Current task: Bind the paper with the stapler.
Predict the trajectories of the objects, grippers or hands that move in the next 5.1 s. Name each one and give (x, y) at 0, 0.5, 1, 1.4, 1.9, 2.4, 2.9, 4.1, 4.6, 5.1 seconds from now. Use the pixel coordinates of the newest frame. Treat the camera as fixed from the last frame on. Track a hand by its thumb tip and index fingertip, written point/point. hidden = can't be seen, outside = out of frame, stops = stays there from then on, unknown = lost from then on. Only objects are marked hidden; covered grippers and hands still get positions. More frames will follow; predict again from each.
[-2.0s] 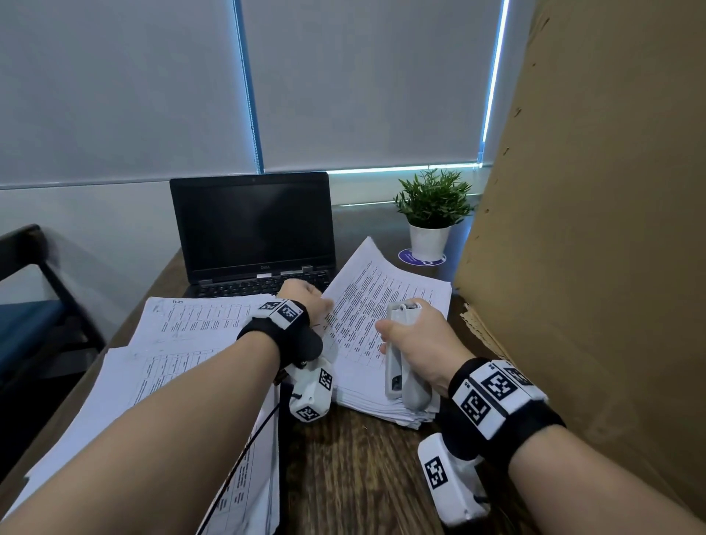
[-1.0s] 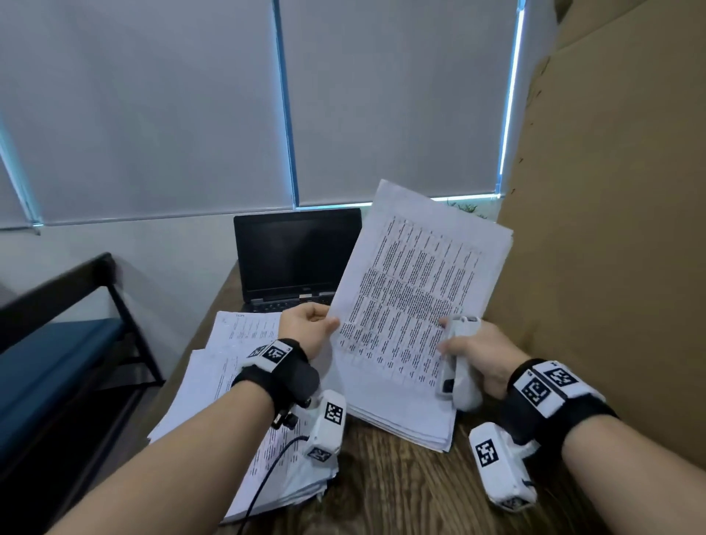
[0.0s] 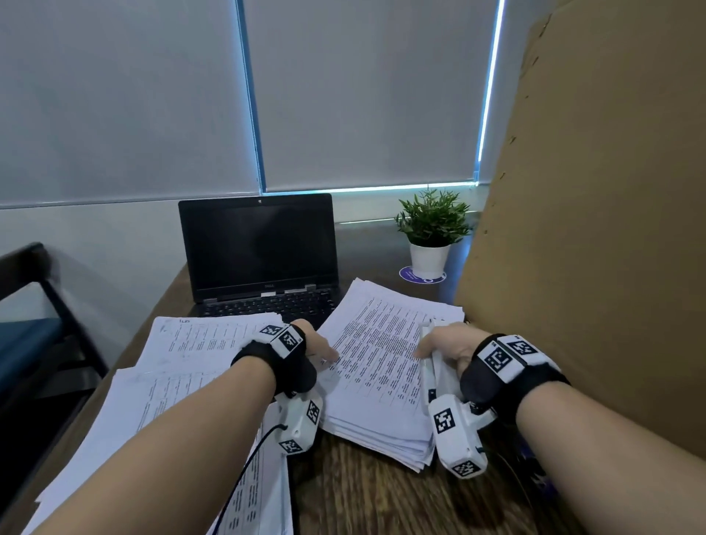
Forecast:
white-grey stapler: (437, 370) (441, 371) (431, 370) (421, 435) (417, 460) (416, 439) (417, 441) (422, 445) (431, 393) (400, 359)
thick stack of printed papers: (382, 359) (382, 346) (373, 327) (318, 394) (319, 510) (325, 482) stops
set of printed sheets: hidden hidden hidden hidden hidden (323, 456) (324, 458) (329, 467) (303, 439) (281, 398)
left hand: (336, 349)/(315, 353) (344, 327)/(335, 319) (340, 305)/(349, 256) (223, 412)/(229, 356) (208, 454)/(199, 461) (271, 388)/(242, 355) (260, 376)/(253, 364) (258, 360)/(243, 336) (224, 361)/(240, 338) (214, 305)/(197, 292)
right hand: (410, 362)/(428, 355) (415, 362)/(427, 352) (411, 358)/(403, 331) (397, 431)/(378, 397) (399, 489)/(413, 463) (399, 463)/(404, 437) (401, 470)/(403, 437) (404, 472)/(406, 439) (404, 417)/(374, 365) (362, 371)/(359, 320)

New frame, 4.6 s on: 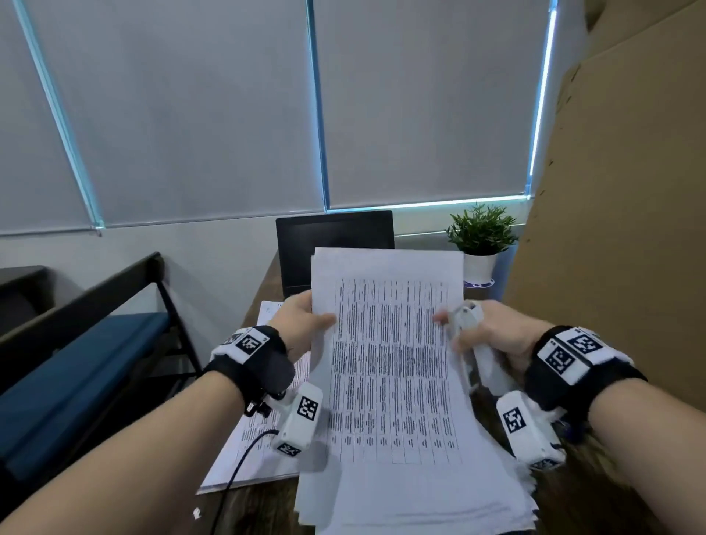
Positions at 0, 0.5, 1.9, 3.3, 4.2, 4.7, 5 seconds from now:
white-grey stapler: (475, 344) (454, 312) (388, 143) (433, 356) (457, 375) (468, 360) (438, 357)
set of printed sheets: (390, 362) (393, 313) (394, 325) (280, 358) stops
left hand: (330, 322)/(341, 307) (342, 276)/(329, 269) (358, 290)/(359, 269) (247, 345)/(238, 322) (377, 367)/(364, 341) (408, 360)/(403, 333) (370, 374)/(366, 338)
right hand: (456, 356)/(434, 327) (430, 316)/(427, 289) (343, 68)/(371, 75) (402, 365)/(421, 361) (426, 381)/(439, 381) (441, 356)/(447, 340) (416, 367)/(417, 354)

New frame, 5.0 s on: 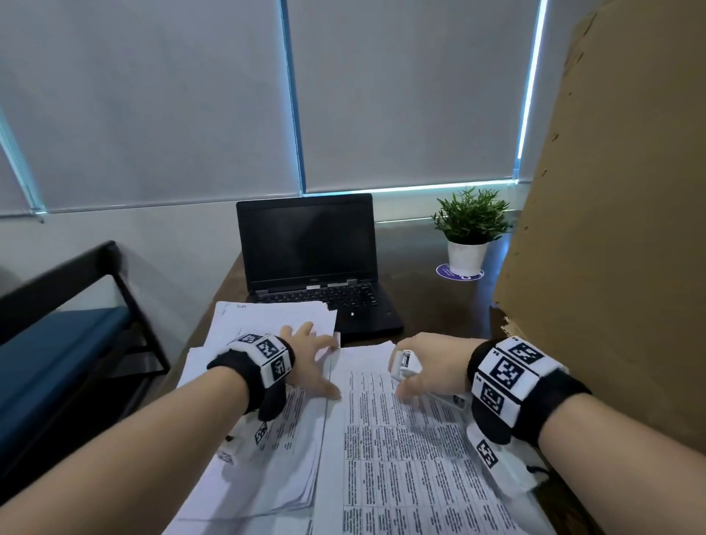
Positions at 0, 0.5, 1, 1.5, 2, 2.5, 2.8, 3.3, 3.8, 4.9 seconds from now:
white-grey stapler: (421, 377) (412, 414) (415, 414) (418, 416) (446, 377) (466, 293) (469, 313) (476, 299) (468, 276) (467, 257)
set of printed sheets: (403, 443) (387, 452) (388, 448) (390, 447) (397, 443) (359, 328) (376, 351) (368, 350) (360, 364) (366, 337)
left hand: (339, 396)/(336, 348) (300, 396)/(308, 345) (306, 355)/(321, 328) (329, 369)/(318, 345) (334, 380)/(320, 323) (271, 243)/(267, 206) (321, 266)/(281, 229) (322, 237)/(277, 213) (311, 192)/(287, 142) (294, 276)/(299, 252)
right hand: (393, 391)/(395, 373) (388, 435)/(384, 397) (397, 436)/(382, 400) (399, 437)/(386, 399) (410, 375)/(415, 355) (428, 264)/(425, 247) (421, 278)/(418, 252) (432, 275)/(432, 248) (412, 243)/(416, 214) (425, 217)/(436, 213)

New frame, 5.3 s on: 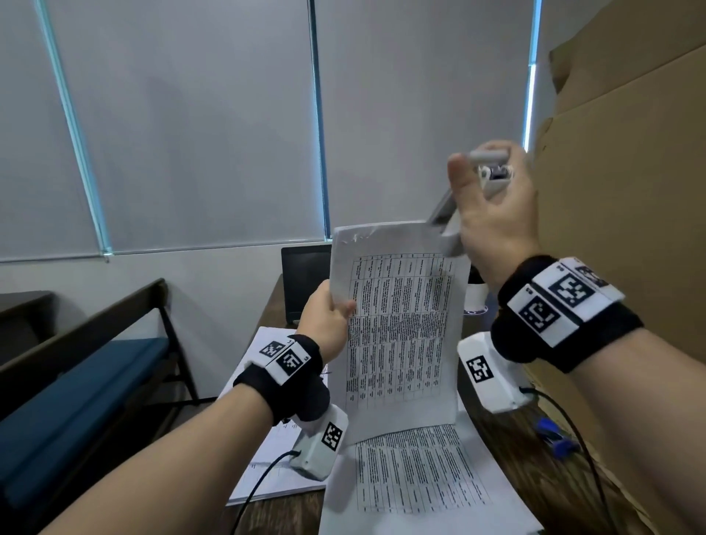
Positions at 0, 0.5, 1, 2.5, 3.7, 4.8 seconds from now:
white-grey stapler: (468, 199) (392, 190) (381, 201) (395, 208) (425, 360) (434, 373)
set of printed sheets: (399, 329) (399, 335) (387, 340) (402, 347) (303, 398) (269, 402)
left hand: (350, 299)/(352, 282) (355, 304)/(360, 290) (354, 308)/(361, 289) (365, 311)/(377, 288) (279, 377)/(268, 349) (370, 378)/(356, 357)
right hand: (453, 152)/(471, 154) (371, 137)/(391, 143) (360, 147)/(374, 150) (370, 145)/(388, 169) (404, 331)/(414, 336) (409, 355)/(413, 351)

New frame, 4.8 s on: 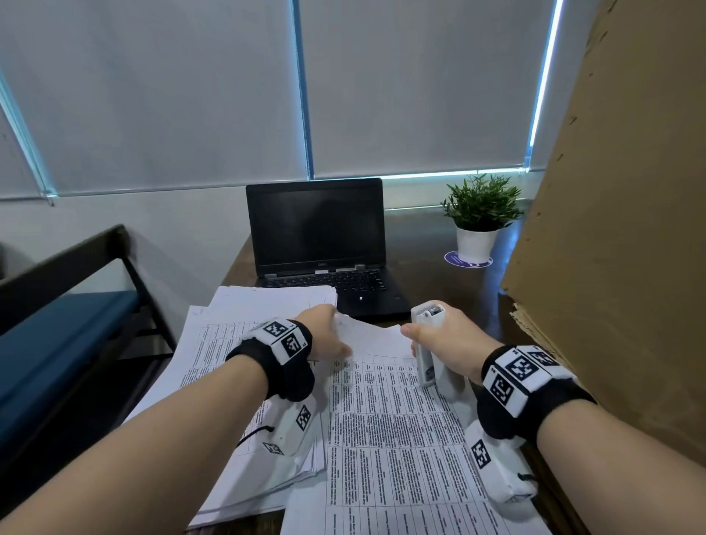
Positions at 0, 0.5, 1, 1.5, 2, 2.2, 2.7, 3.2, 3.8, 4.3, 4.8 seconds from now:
white-grey stapler: (434, 347) (456, 345) (522, 309) (512, 277) (512, 279) (563, 193) (463, 41) outside (470, 157) (421, 358) (425, 359)
set of printed sheets: (395, 426) (401, 420) (425, 359) (438, 333) (444, 314) (445, 322) (523, 424) hidden (323, 330) (255, 398) (227, 434)
left hand: (351, 350)/(335, 323) (360, 359)/(358, 342) (364, 279)/(352, 242) (375, 246)/(329, 224) (376, 238)/(355, 220) (373, 247)/(362, 221) (393, 253)/(391, 228) (405, 263)/(413, 228) (253, 260)/(256, 257) (194, 326)/(184, 317) (342, 346)/(323, 341)
right hand: (402, 324)/(408, 319) (442, 359)/(437, 343) (507, 334)/(483, 299) (493, 318)/(475, 278) (486, 312)/(470, 265) (501, 174)/(534, 152) outside/(441, 42) outside (433, 84)/(446, 126) (385, 342)/(404, 357) (391, 349)/(406, 356)

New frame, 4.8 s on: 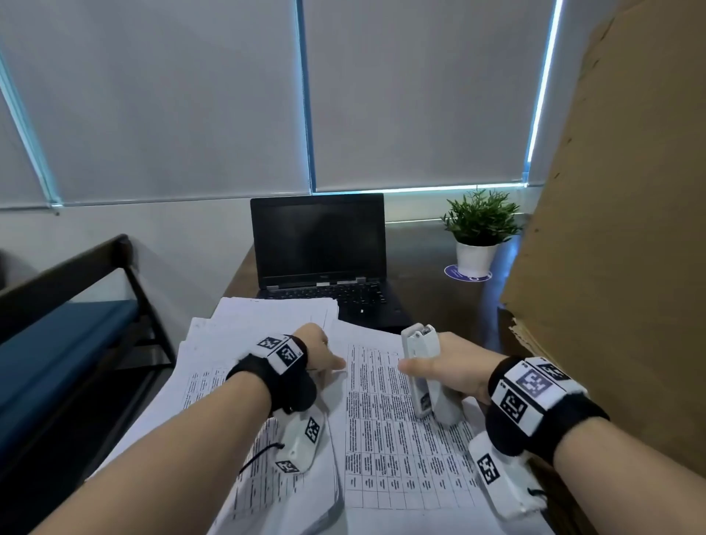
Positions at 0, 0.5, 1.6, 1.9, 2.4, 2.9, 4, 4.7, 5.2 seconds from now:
white-grey stapler: (428, 373) (441, 374) (526, 255) (530, 308) (533, 281) (476, 103) (472, 222) (447, 371) (451, 372)
set of printed sheets: (399, 410) (406, 406) (432, 238) (451, 325) (456, 315) (488, 338) (313, 313) (258, 426) (258, 426)
left hand: (345, 359)/(327, 354) (344, 335)/(351, 335) (328, 186)/(331, 162) (371, 262)/(343, 233) (387, 276)/(377, 257) (403, 279)/(405, 255) (258, 257)/(253, 248) (282, 355)/(270, 327) (353, 357)/(344, 336)
right hand: (395, 363)/(409, 370) (408, 362)/(417, 368) (486, 225)/(482, 224) (486, 283)/(486, 273) (490, 260)/(501, 261) (427, 36)/(444, 84) (446, 147)/(459, 188) (415, 342)/(426, 355) (420, 351)/(438, 362)

